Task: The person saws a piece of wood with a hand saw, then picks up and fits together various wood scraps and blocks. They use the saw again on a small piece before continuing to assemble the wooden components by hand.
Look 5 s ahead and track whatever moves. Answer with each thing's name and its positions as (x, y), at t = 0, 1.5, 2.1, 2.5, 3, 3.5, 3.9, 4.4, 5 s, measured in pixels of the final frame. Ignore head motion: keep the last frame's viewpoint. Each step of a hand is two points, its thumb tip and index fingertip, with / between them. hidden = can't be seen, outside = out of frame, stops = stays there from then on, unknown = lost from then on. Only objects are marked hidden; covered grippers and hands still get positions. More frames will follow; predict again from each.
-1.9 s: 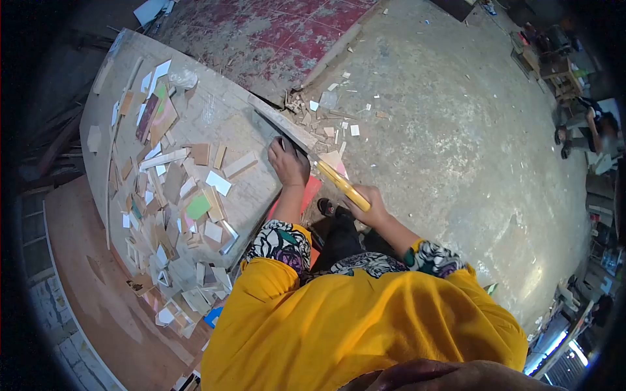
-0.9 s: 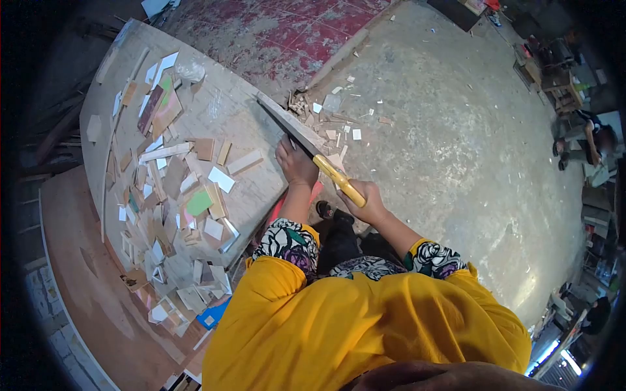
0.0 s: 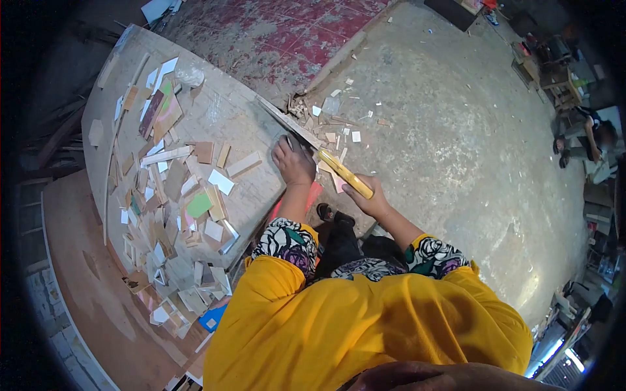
hand saw with yellow handle: (318, 151) (313, 148) (328, 166) (323, 158) (315, 157) (315, 155) (322, 147) (392, 173) (387, 205)
square plywood piece with one white face: (304, 149) (302, 147) (302, 152) (301, 151) (302, 151) (304, 156) (306, 150) (302, 151) (295, 206)
left hand: (305, 148)/(290, 135) (306, 149)/(294, 133) (306, 156)/(292, 139) (305, 155)/(291, 138) (301, 150)/(289, 134) (304, 154)/(292, 137) (307, 151)/(291, 134) (304, 153)/(284, 132) (266, 195)/(298, 175)
right hand: (345, 188)/(350, 189) (342, 184)/(346, 182) (359, 210)/(365, 211) (354, 194)/(358, 195) (343, 194)/(347, 193) (342, 195)/(344, 190) (351, 179)/(354, 177) (420, 210)/(418, 211) (417, 235)/(416, 230)

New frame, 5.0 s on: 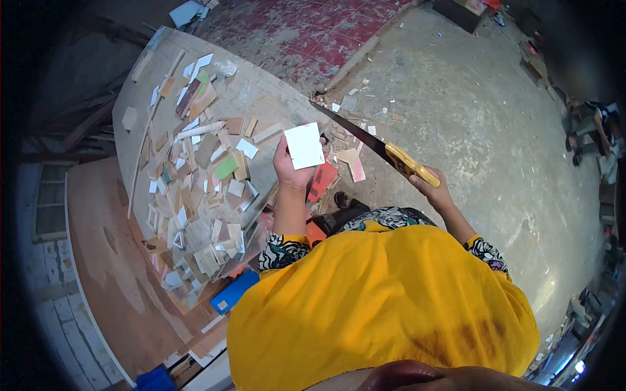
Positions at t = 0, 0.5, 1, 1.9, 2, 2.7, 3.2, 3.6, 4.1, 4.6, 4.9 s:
hand saw with yellow handle: (379, 148) (339, 157) (257, 123) (231, 113) stops
square plywood piece with one white face: (304, 146) (265, 178) (192, 205) (212, 182) (227, 174) (218, 194) (189, 188) (168, 173) (175, 155) (179, 140) (189, 140)
left hand: (282, 135)/(308, 122) (242, 177)/(258, 154) (177, 204)/(188, 179) (202, 186)/(208, 167) (213, 177)/(221, 159) (210, 184)/(219, 173) (184, 184)/(193, 172) (166, 167)/(176, 145) (147, 166)/(156, 146) (181, 144)/(179, 140) (187, 140)/(190, 135)
right hand: (410, 179)/(411, 178) (380, 181)/(384, 180) (288, 144)/(293, 135) (259, 124)/(254, 121) (236, 149)/(226, 144) (221, 183)/(211, 178) (201, 192)/(185, 171) (166, 173)/(154, 151) (176, 146)/(171, 149) (183, 127)/(181, 128) (188, 127)/(191, 131)

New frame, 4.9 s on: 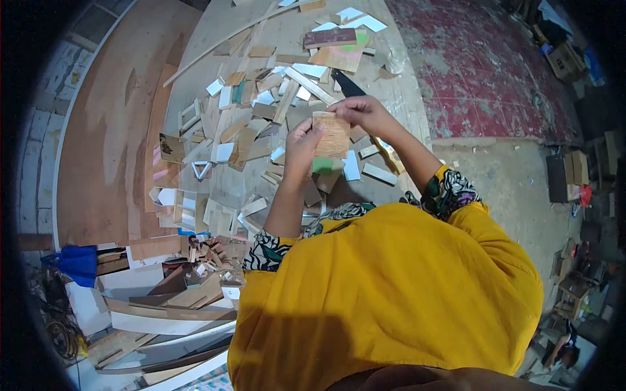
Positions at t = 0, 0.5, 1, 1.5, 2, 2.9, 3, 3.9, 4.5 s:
hand saw with yellow handle: (360, 100) (376, 121) (377, 118) (376, 114) (376, 102) (383, 103) stops
square plywood piece with one white face: (331, 135) (290, 160) (302, 151) (313, 146) (314, 143) (361, 113) (356, 104) stops
small green and pink painted board: (322, 165) (322, 165) (322, 165) (322, 165) (322, 165) (322, 165) (322, 165) (326, 134) (280, 147)
left hand: (322, 124)/(327, 118) (279, 159)/(283, 151) (293, 147)/(294, 142) (307, 141)/(302, 136) (307, 146)/(301, 134) (296, 151)/(301, 153) (301, 153)/(303, 156) (290, 168)/(286, 167) (279, 151)/(280, 148)
right hand: (338, 112)/(333, 115) (389, 140)/(396, 140) (392, 151)/(394, 138) (399, 162)/(394, 138) (396, 137)/(391, 121) (358, 105)/(356, 98) (356, 95)/(351, 87) (346, 149)/(338, 119) (357, 139)/(361, 134)

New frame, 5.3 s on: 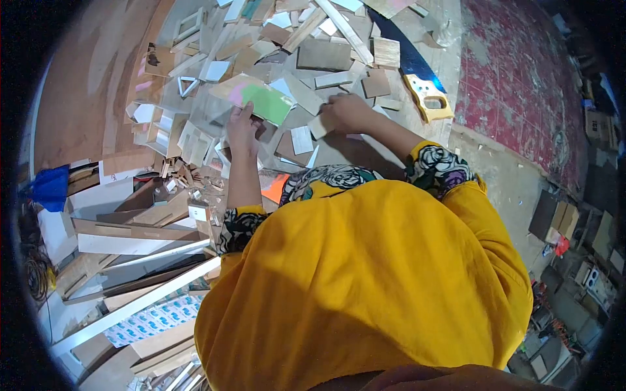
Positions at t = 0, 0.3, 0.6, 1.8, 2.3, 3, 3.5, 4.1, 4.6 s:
small green and pink painted board: (254, 99) (264, 105) (296, 95) (338, 76) stops
cream rectangular wood block: (321, 126) (345, 107) (360, 107) (375, 127) (372, 121) (385, 119) (358, 145) stops
small white rectangular piece: (355, 124) (355, 124) (355, 124) (360, 129) (356, 125) (363, 114) (327, 118) (376, 115) (366, 117)
short pale wood strip: (397, 132) (397, 132) (397, 132) (397, 132) (397, 132) (397, 132) (397, 132) (393, 123) (390, 119)
left hand: (250, 102)/(249, 97) (258, 109)/(259, 101) (291, 96)/(295, 91) (363, 149)/(362, 107) (358, 147)/(366, 96) (373, 152)/(362, 88) (341, 138)/(325, 100) (344, 146)/(342, 113) (352, 152)/(348, 129)
right hand: (335, 123)/(324, 110) (351, 98)/(340, 107) (371, 109)/(360, 107) (385, 137)/(385, 132) (384, 131)/(377, 128) (399, 130)/(383, 122) (369, 152)/(368, 147) (383, 121)/(384, 110) (395, 138)/(397, 130)

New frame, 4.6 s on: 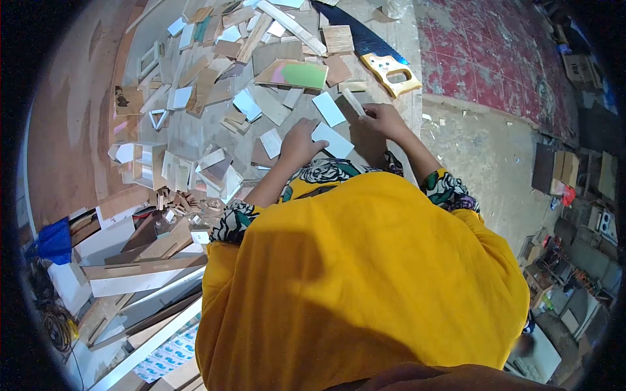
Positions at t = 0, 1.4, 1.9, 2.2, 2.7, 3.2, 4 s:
cream rectangular wood block: (333, 140) (304, 88) (267, 82) (255, 82) (235, 78) (216, 43) (231, 44)
short pale wood strip: (353, 103) (354, 121) stops
brown rectangular wood piece: hidden outside outside outside outside outside (233, 18)
left hand: (324, 145)/(316, 123) (287, 83)/(315, 83) (249, 84)/(276, 74) (239, 84)/(264, 72) (215, 81)/(244, 68) (198, 49)/(214, 37) (212, 46)/(235, 33)
right hand: (365, 121)/(366, 113) (323, 71)/(327, 70) (320, 20)/(321, 20) outside outside outside (249, 37)/(259, 38)

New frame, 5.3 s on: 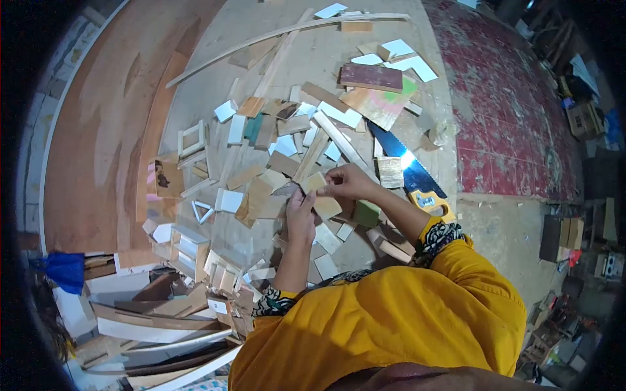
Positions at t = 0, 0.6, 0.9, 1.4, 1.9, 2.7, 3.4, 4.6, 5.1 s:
cream rectangular wood block: (322, 196) (318, 205) (332, 203) (335, 199) (338, 195) (340, 223) (312, 261) (362, 253) (369, 257)
brown rectangular wood piece: (328, 192) (327, 201) (342, 199) (345, 196) (348, 192) (353, 222) (326, 265) (374, 256) (383, 262)
maroon board: (371, 77) (362, 81) (349, 90) stops
white L-shaped wood piece: (416, 65) (416, 65) (416, 65) (416, 65) (404, 68) (365, 147) (383, 213) (368, 228) (368, 227)
left hand: (313, 192)/(310, 180) (306, 198)/(310, 192) (323, 196)/(325, 188) (326, 194)/(328, 186) (330, 188)/(334, 182) (332, 220)/(330, 199) (292, 260)/(301, 239) (367, 250)/(324, 224) (376, 253)/(340, 217)
right hand: (325, 189)/(328, 185) (376, 91)/(389, 85) (383, 61)/(392, 57) (374, 49)/(376, 45) (415, 72)/(436, 69) (400, 164)/(395, 140) (415, 235)/(414, 207) (392, 254)/(391, 230) (399, 256)/(441, 221)

